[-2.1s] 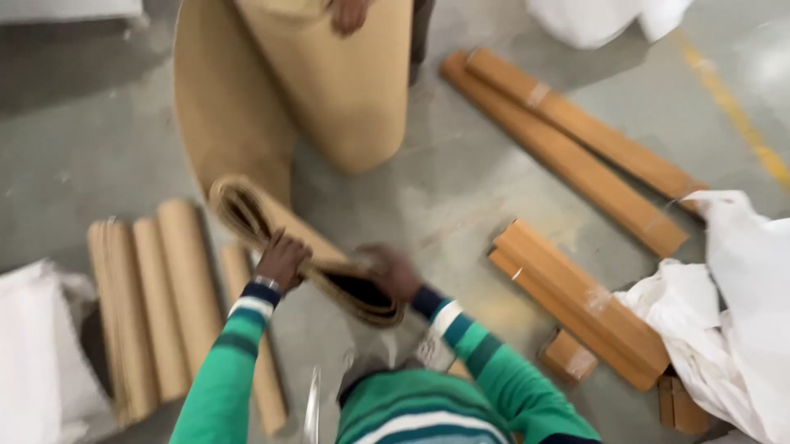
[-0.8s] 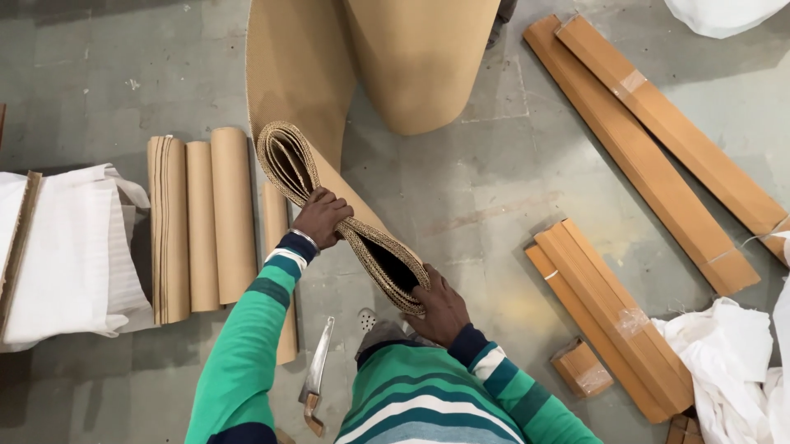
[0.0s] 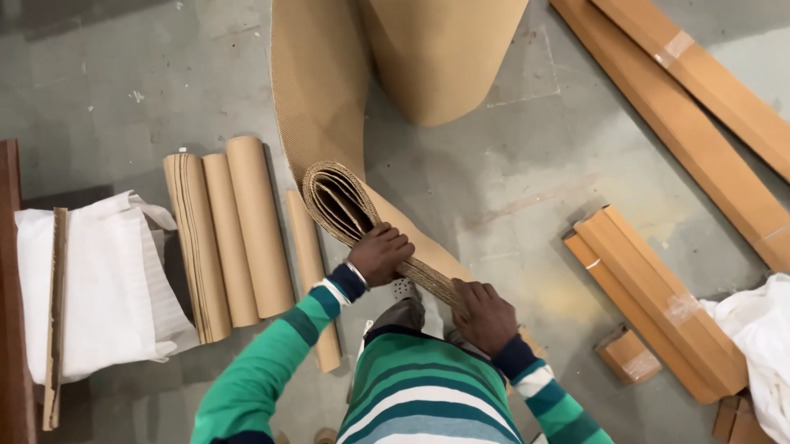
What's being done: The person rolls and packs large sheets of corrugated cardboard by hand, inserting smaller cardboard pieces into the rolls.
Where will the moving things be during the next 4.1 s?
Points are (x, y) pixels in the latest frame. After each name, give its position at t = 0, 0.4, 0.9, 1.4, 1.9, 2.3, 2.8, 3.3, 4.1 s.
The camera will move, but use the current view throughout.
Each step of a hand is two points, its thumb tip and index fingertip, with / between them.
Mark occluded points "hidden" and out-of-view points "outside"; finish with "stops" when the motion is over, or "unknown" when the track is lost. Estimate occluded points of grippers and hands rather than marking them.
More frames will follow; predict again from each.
wound bundle of corrugated cardboard sheet: (389, 241) (399, 247) (406, 236) (415, 235) (414, 234) (412, 234) (416, 226) (419, 221) (408, 203)
left hand: (402, 273)/(407, 253) (339, 227)/(345, 197) (322, 220)/(338, 199) (326, 220)/(343, 199) (329, 219)/(343, 198) (331, 216)/(343, 196) (333, 211)/(348, 185) (349, 199)/(359, 176) (365, 187)/(369, 160)
right hand: (457, 311)/(458, 279) (464, 312)/(462, 275) (472, 346)/(491, 312) (477, 350)/(488, 316) (478, 345)/(491, 312) (477, 342)/(493, 312) (485, 320)/(498, 291) (486, 309)/(512, 273) (449, 246)/(458, 217)

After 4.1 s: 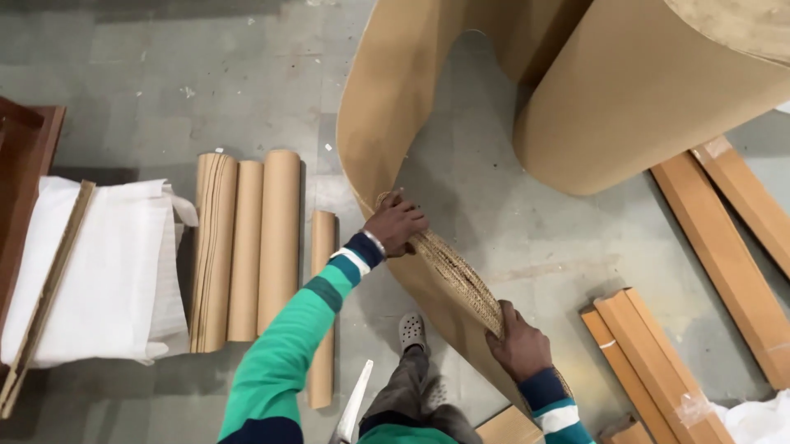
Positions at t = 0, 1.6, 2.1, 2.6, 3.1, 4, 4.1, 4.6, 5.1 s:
wound bundle of corrugated cardboard sheet: (451, 281) hidden (424, 196) (421, 248) (416, 190) (430, 254) (435, 258) (431, 268) (442, 264)
narrow curled cardboard piece: (322, 333) (318, 263) (308, 287) (369, 235) (548, 85) (581, 143) (580, 143) (571, 143) (580, 131)
left hand: (410, 255)/(421, 230) (334, 354)/(322, 353) (337, 356)/(322, 353) unknown

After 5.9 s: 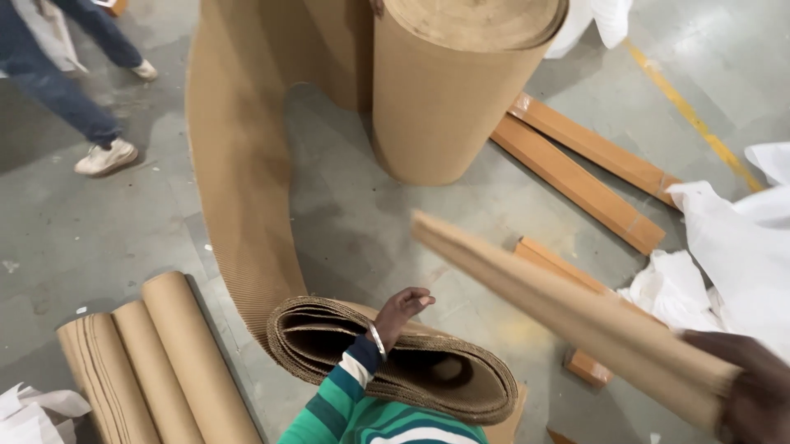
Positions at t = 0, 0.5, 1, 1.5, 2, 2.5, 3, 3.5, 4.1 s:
narrow curled cardboard piece: (574, 318) (448, 309) (444, 307) (461, 310) (475, 307) (477, 308) (481, 311) (474, 318) (468, 318)
left hand: (426, 298)/(430, 294) (454, 333)/(446, 276) (446, 303)/(449, 280) (441, 293)/(444, 289) (439, 292)/(442, 288) (439, 291)/(442, 288) (435, 291)/(437, 287) (428, 296)/(430, 288) (407, 298)/(404, 285)
right hand: (691, 386)/(680, 352) (448, 304)/(443, 299) (451, 297)/(448, 290) (476, 317)/(486, 281) (506, 324)/(513, 302) (511, 320)/(521, 323) (519, 335)/(528, 331) (511, 359)/(515, 341) (524, 360)/(516, 346)

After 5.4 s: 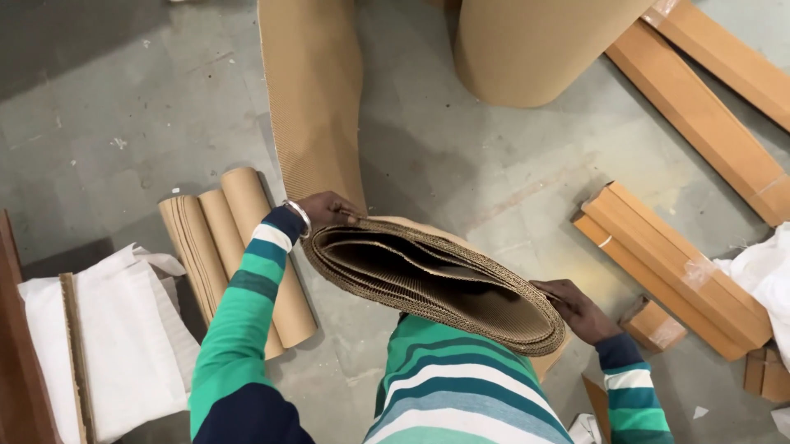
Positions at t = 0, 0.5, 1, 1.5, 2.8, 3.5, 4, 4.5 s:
wound bundle of corrugated cardboard sheet: (432, 284) (436, 305) (423, 305) (420, 297) (475, 267) (476, 272) (450, 281) (439, 301)
narrow curled cardboard piece: (426, 232) (429, 256) (417, 258) (419, 251) (485, 241) (491, 247) (468, 248) (442, 258)
left hand: (356, 222)/(364, 216) (350, 278)/(363, 255) (365, 334)/(361, 275) (358, 299)/(361, 287) (370, 261)/(369, 237) (372, 263)/(372, 238) (357, 270)/(359, 244) (349, 286)/(354, 260)
right hand: (552, 304)/(536, 284) (563, 361)/(549, 330) (539, 386)/(551, 317) (539, 368)/(554, 312) (543, 352)/(570, 299) (537, 358)/(569, 303) (532, 371)/(534, 330) (538, 388)/(537, 350)

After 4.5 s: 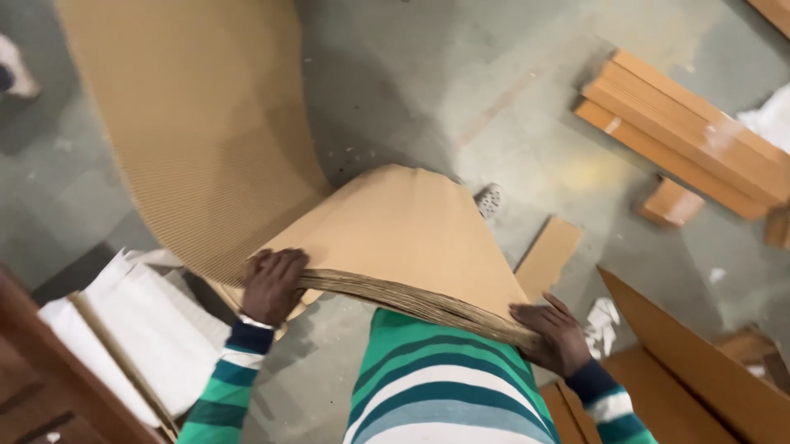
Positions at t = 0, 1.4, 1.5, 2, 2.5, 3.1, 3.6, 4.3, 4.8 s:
wound bundle of corrugated cardboard sheet: (395, 298) (391, 299) (391, 298) (391, 297) (392, 296) (389, 289) (393, 282) (387, 250) (379, 284)
narrow curled cardboard piece: (401, 237) (383, 227) (383, 227) (384, 227) (381, 228) (375, 225) (398, 236) (432, 158) (482, 185)
left hand: (308, 287)/(305, 260) (303, 277)/(308, 259) (303, 278)/(308, 260) (304, 277)/(308, 259) (302, 276)/(306, 258) (300, 267)/(302, 246) (320, 266)/(317, 227) (551, 307)/(490, 268) (456, 340)/(466, 313)
right hand: (518, 350)/(512, 315) (535, 349)/(532, 308) (536, 350)/(533, 309) (535, 345)/(531, 305) (536, 345)/(532, 306) (521, 339)/(515, 293) (498, 313)/(496, 282) (484, 207)/(470, 193) (523, 188)/(521, 163)

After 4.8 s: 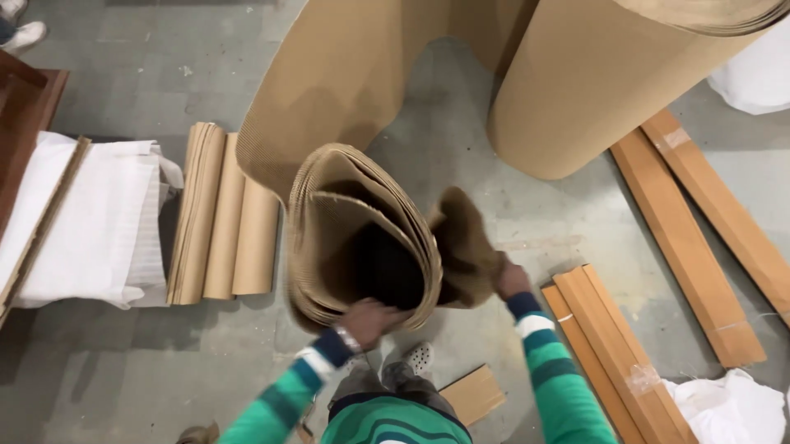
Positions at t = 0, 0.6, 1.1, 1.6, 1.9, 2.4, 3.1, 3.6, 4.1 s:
wound bundle of corrugated cardboard sheet: (364, 241) (266, 339) (264, 357) (222, 341) (218, 353) (164, 389) (329, 327) (328, 278) (365, 257)
narrow curled cardboard piece: (464, 249) (503, 274) (513, 288) (324, 265) (318, 244) (464, 186) (513, 172) (493, 198) (583, 174)
left hand: (390, 325)/(410, 308) (399, 363)/(350, 304) (300, 370)/(330, 352) (253, 407)/(262, 399) outside/(230, 419) (290, 302)/(233, 269) (420, 184)/(419, 188) (355, 183)/(333, 169) (306, 226)/(282, 210)
right hand: (491, 266)/(498, 249) (539, 270)/(545, 263) (544, 269)/(536, 261) (307, 264)/(313, 252) (313, 207)/(313, 203) (487, 136)/(472, 126) (497, 159)/(496, 151) (522, 147)/(515, 146) (600, 121)/(597, 109)

